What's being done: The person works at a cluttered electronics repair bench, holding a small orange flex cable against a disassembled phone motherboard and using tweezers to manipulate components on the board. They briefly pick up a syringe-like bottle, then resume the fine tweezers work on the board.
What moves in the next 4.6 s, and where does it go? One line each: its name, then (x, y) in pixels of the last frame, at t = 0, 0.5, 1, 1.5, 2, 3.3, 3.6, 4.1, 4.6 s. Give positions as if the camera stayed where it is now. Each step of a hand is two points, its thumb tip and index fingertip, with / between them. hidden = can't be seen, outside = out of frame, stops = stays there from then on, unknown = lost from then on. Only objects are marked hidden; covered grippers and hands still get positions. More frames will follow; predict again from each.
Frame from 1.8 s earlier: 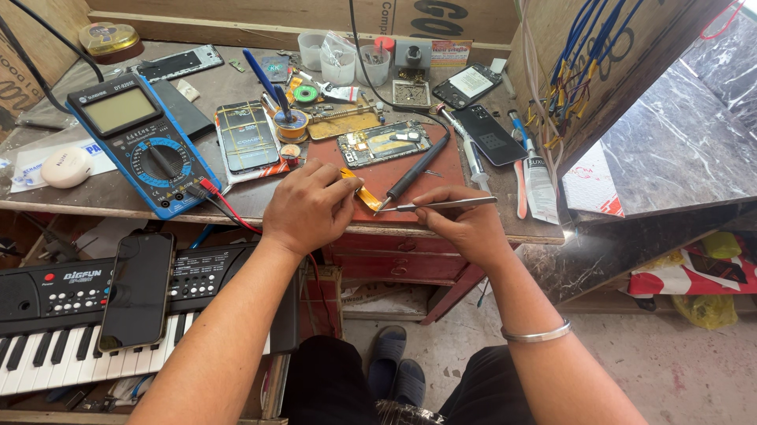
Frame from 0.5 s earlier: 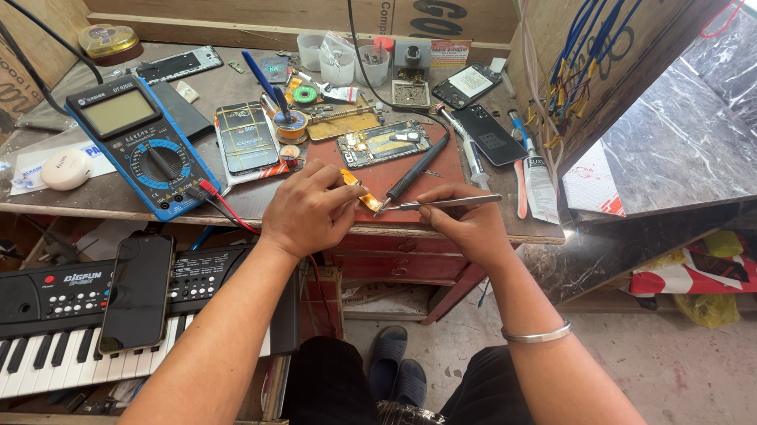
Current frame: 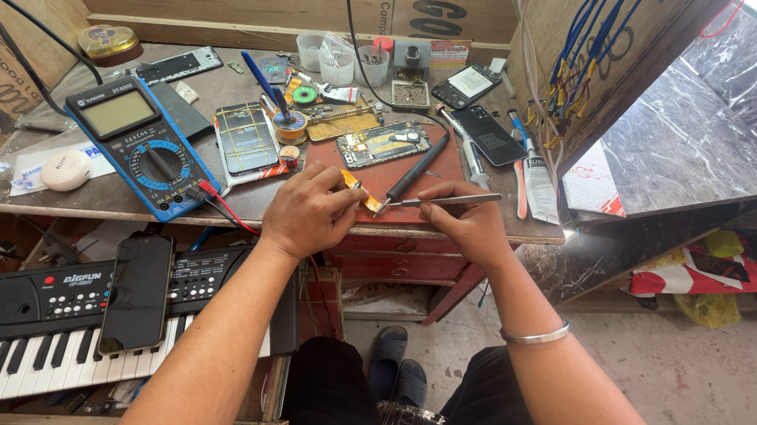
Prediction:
left hand: (352, 206)/(362, 196) (358, 205)/(363, 197) (358, 206)/(365, 198) (358, 206)/(363, 197) (356, 205)/(362, 196) (349, 199)/(339, 194) stops

